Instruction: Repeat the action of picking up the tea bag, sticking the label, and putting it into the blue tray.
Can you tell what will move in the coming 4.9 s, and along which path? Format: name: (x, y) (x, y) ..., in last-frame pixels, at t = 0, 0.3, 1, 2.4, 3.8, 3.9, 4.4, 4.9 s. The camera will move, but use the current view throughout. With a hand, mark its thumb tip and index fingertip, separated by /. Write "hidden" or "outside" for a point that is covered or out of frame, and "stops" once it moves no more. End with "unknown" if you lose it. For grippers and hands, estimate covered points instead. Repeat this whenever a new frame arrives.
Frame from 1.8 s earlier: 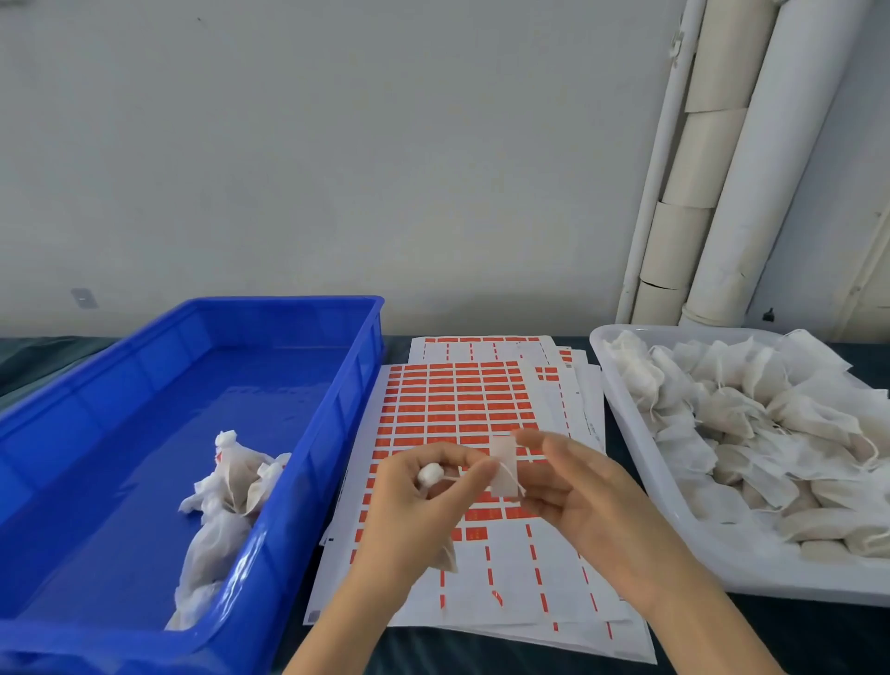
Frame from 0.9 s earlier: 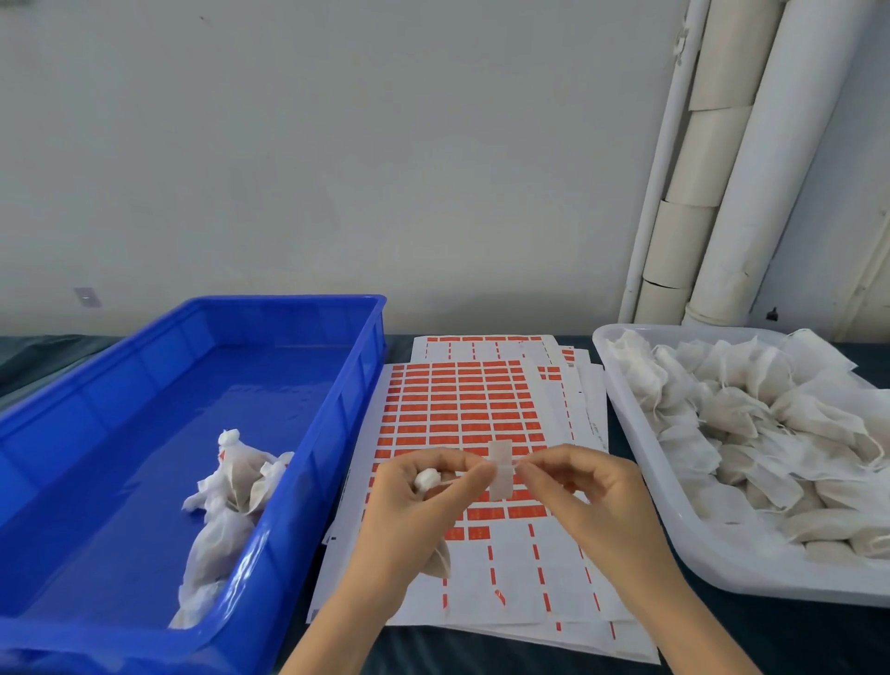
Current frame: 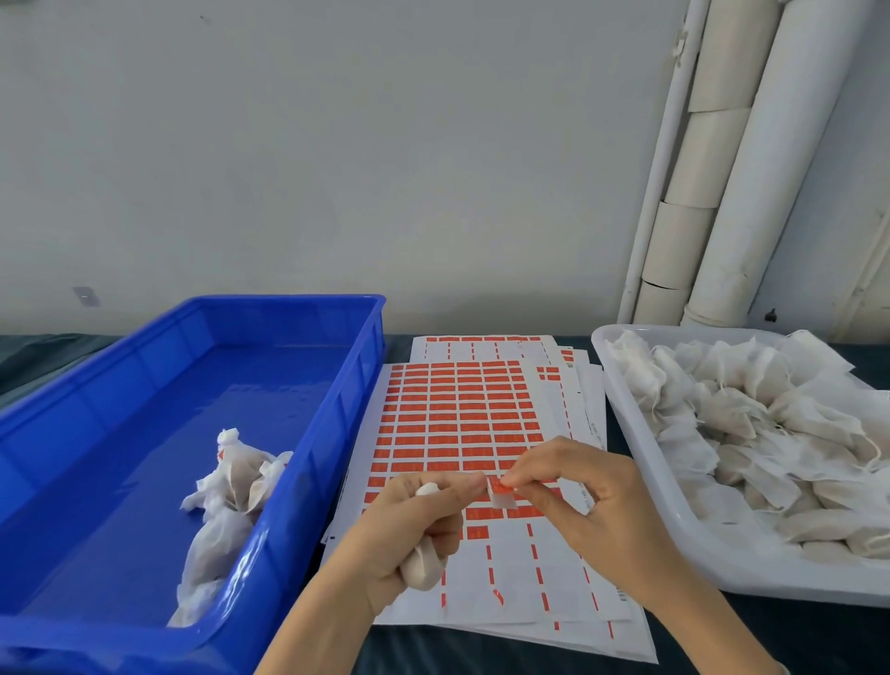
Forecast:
white tea bag: hidden hidden hidden hidden (807, 466) (793, 458) (647, 417) (498, 458)
left hand: (491, 484)/(490, 504) (490, 495)/(481, 509) (489, 479)/(492, 486) (346, 436)/(359, 405) (779, 464)/(780, 477) (766, 439)/(772, 449) (665, 396)/(662, 384) (508, 437)/(502, 435)
right hand: (512, 485)/(503, 475) (507, 495)/(498, 483) (498, 488)/(497, 481) (322, 447)/(314, 407) (832, 458)/(825, 472) (817, 437)/(815, 443) (628, 364)/(631, 353) (509, 436)/(520, 409)

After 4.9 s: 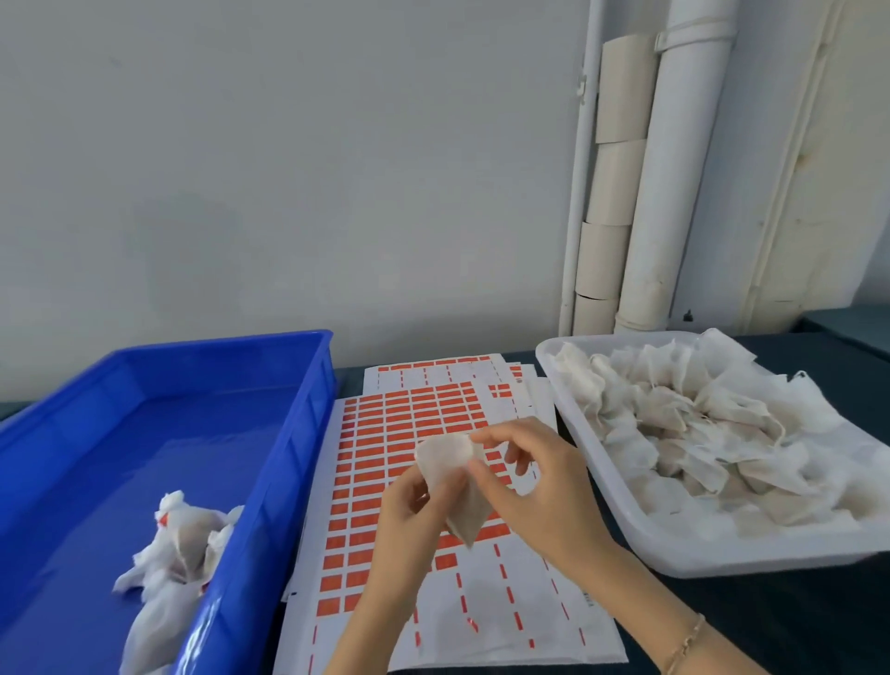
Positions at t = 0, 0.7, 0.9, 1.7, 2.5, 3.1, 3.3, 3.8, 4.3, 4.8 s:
white tea bag: (456, 484) (459, 467) (468, 492) (472, 521) (452, 522) (448, 499) (455, 503) (465, 522) (463, 523) (470, 525)
left hand: (464, 461)/(458, 461) (468, 452)/(430, 417) (465, 451)/(453, 432) (487, 460)/(482, 472) (453, 480)/(480, 488) (462, 481)/(483, 476) (440, 478)/(453, 465) (464, 489)/(459, 487) (453, 486)/(477, 483) (473, 497)/(485, 492)
right hand: (465, 460)/(472, 433) (460, 443)/(464, 434) (473, 451)/(468, 429) (482, 440)/(485, 436) (512, 428)/(517, 426) (460, 499)/(455, 508) (479, 476)/(476, 464) (473, 482)/(478, 471) (478, 511)/(475, 506) (474, 506)/(472, 495)

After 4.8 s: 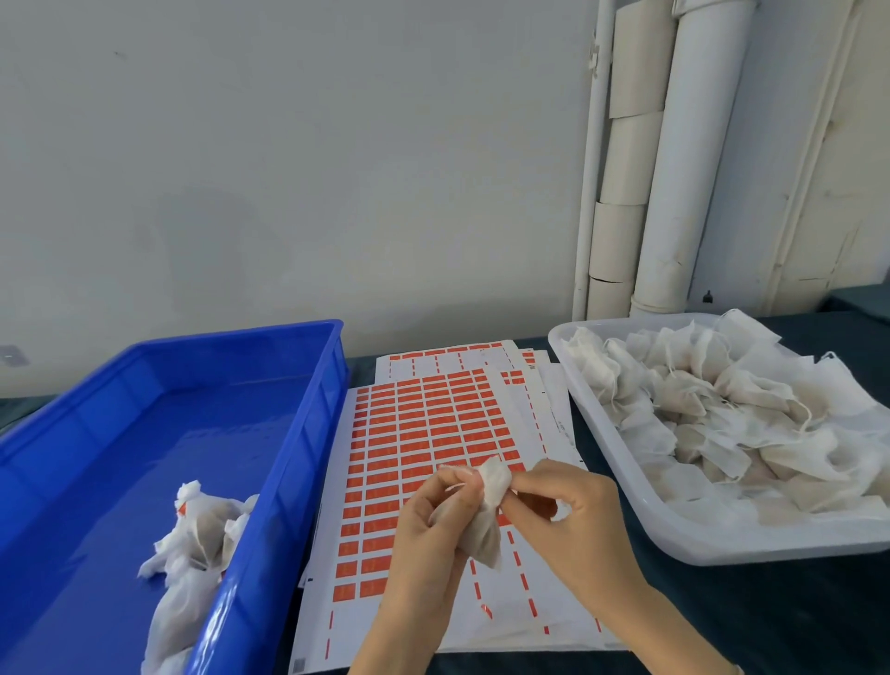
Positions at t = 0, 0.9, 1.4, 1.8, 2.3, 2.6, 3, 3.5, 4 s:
white tea bag: (483, 512) (481, 524) (468, 519) (484, 537) (434, 502) (404, 551) (390, 560) (403, 555) (415, 509)
left hand: (485, 484)/(497, 479) (501, 487)/(504, 508) (466, 471)/(471, 483) (472, 451)/(482, 461) (456, 466)/(459, 480) (420, 525)/(425, 533) (413, 526)/(412, 530) (431, 531)/(439, 520) (474, 515)/(467, 489)
right hand: (486, 493)/(483, 483) (491, 513)/(496, 489) (529, 442)/(534, 443) (496, 434)/(502, 435) (495, 464)/(502, 448) (552, 647)/(514, 535) (522, 538)/(560, 467) (476, 547)/(484, 527) (492, 554)/(492, 514)

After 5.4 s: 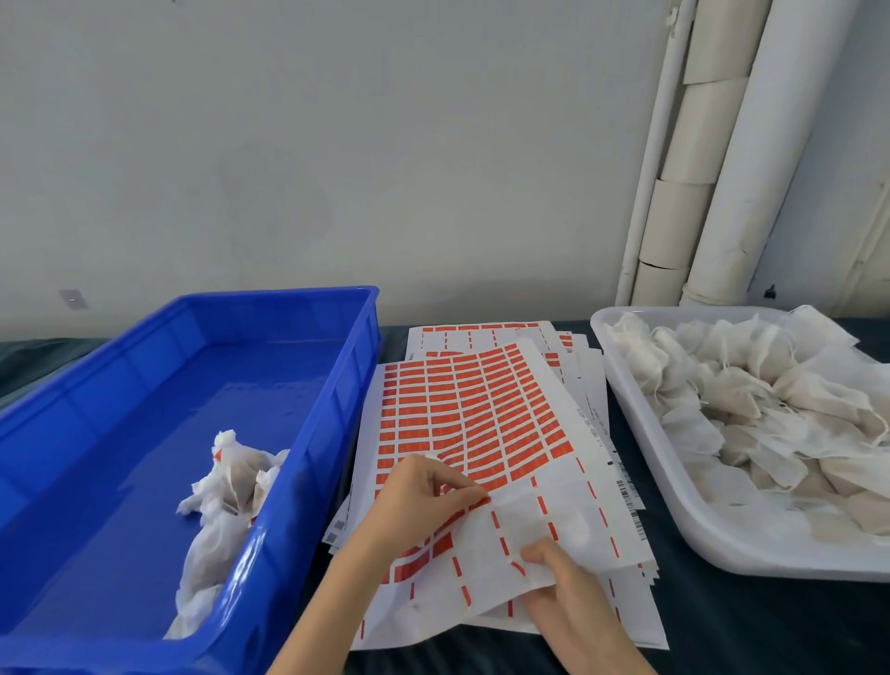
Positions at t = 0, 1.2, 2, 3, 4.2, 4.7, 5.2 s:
white tea bag: hidden (435, 489) (443, 506) (463, 490) (432, 481) (451, 541) (441, 538)
small red label: (480, 501) (490, 498) (497, 505) (494, 515) (492, 480) (544, 475) (549, 488)
left hand: (485, 487)/(492, 485) (509, 519)/(497, 483) (506, 525)/(503, 495) (508, 521)/(512, 497) (485, 450)/(494, 452) (485, 440)/(488, 382) (485, 460)/(502, 437)
right hand: (511, 543)/(516, 512) (571, 517)/(548, 512) (512, 502)/(519, 486) (516, 521)/(538, 496) (518, 522)/(518, 501) (539, 465)/(535, 446) (536, 463)/(483, 512)

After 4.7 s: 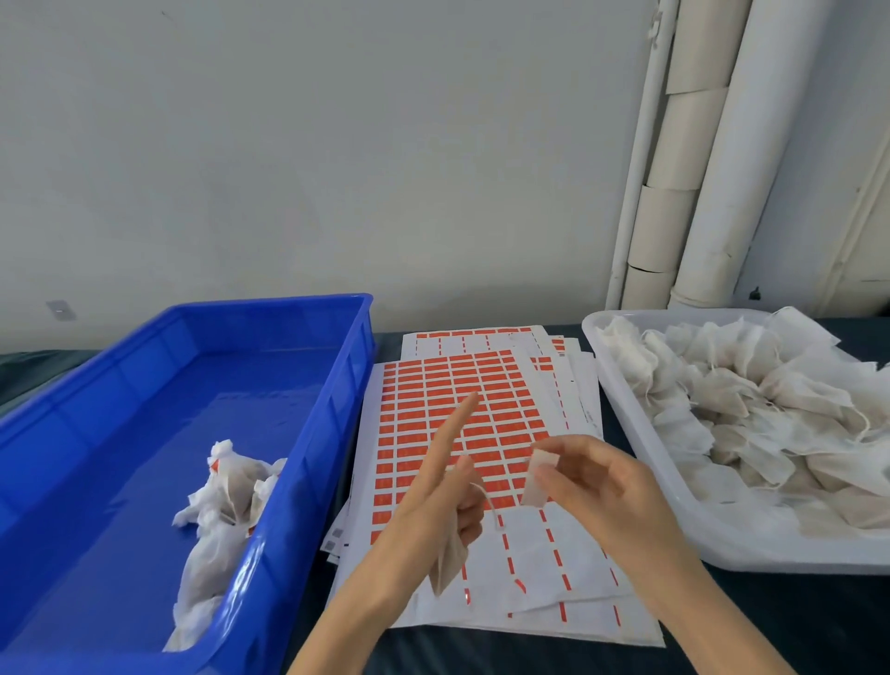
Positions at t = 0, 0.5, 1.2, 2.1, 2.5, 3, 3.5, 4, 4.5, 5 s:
white tea bag: (449, 546) (440, 543) (427, 545) (446, 522) (439, 520) (444, 517) (436, 517) (438, 524) (439, 547) (426, 590)
small red label: (540, 477) (545, 490) (543, 493) (521, 503) (520, 511) (516, 494) (503, 497) (511, 502) (515, 513) (508, 519)
left hand: (481, 445)/(483, 387) (482, 465)/(497, 441) (473, 490)/(476, 481) (527, 508)/(525, 504) (511, 499)/(508, 501) (503, 486)/(505, 493) (495, 487)/(493, 490) (501, 491)/(497, 496) (508, 500)/(516, 502) (497, 516)/(503, 527)
right hand: (534, 468)/(530, 450) (532, 466)/(480, 516) (530, 466)/(477, 523) (517, 489)/(508, 500) (517, 501)/(511, 507) (514, 479)/(504, 468) (525, 519)/(523, 508) (522, 503)/(516, 475) (525, 505)/(515, 489) (520, 515)/(506, 503)

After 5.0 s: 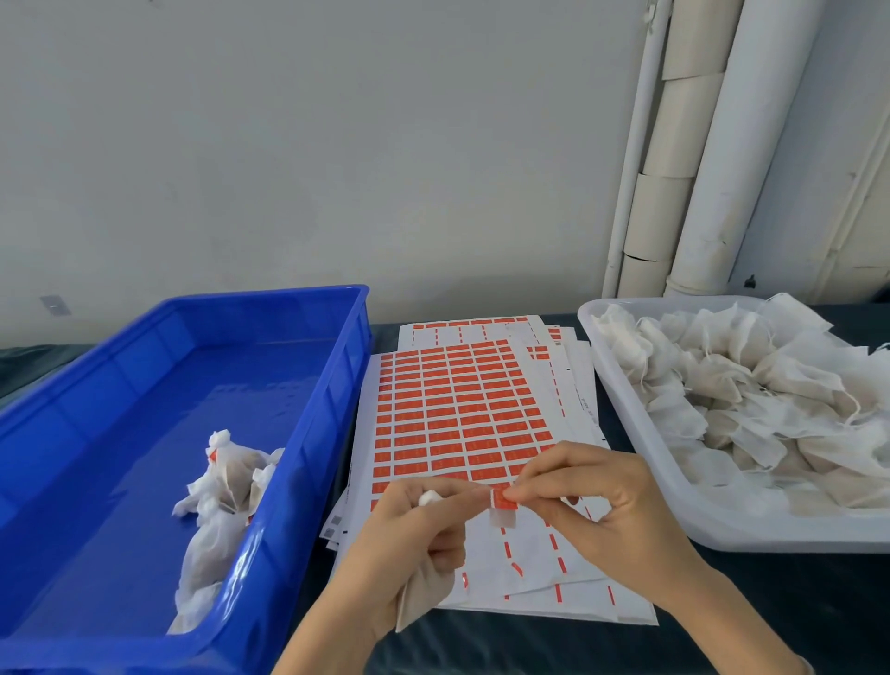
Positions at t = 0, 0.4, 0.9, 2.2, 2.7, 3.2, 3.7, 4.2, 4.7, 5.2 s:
white tea bag: (423, 571) (420, 569) (398, 561) (231, 506) stops
small red label: (503, 502) (501, 506) (464, 476) hidden hidden hidden hidden hidden hidden hidden
white tea bag: hidden hidden hidden hidden hidden (747, 471) (739, 453) (588, 420) (470, 477) (482, 502)
left hand: (492, 499)/(498, 510) (490, 498)/(487, 500) (464, 476)/(473, 480) (452, 416)/(455, 388) (738, 455)/(751, 439) (739, 490)/(721, 478) (740, 406)/(718, 418) (580, 378)/(561, 380) (463, 430)/(452, 431) (490, 437)/(497, 450)
right hand: (515, 498)/(501, 486) (516, 503)/(501, 489) (469, 495)/(465, 472) (437, 434)/(432, 403) (776, 475)/(767, 451) (745, 496)/(773, 487) (739, 415)/(743, 418) (617, 385)/(610, 377) (495, 422)/(493, 409) (492, 435)/(483, 422)

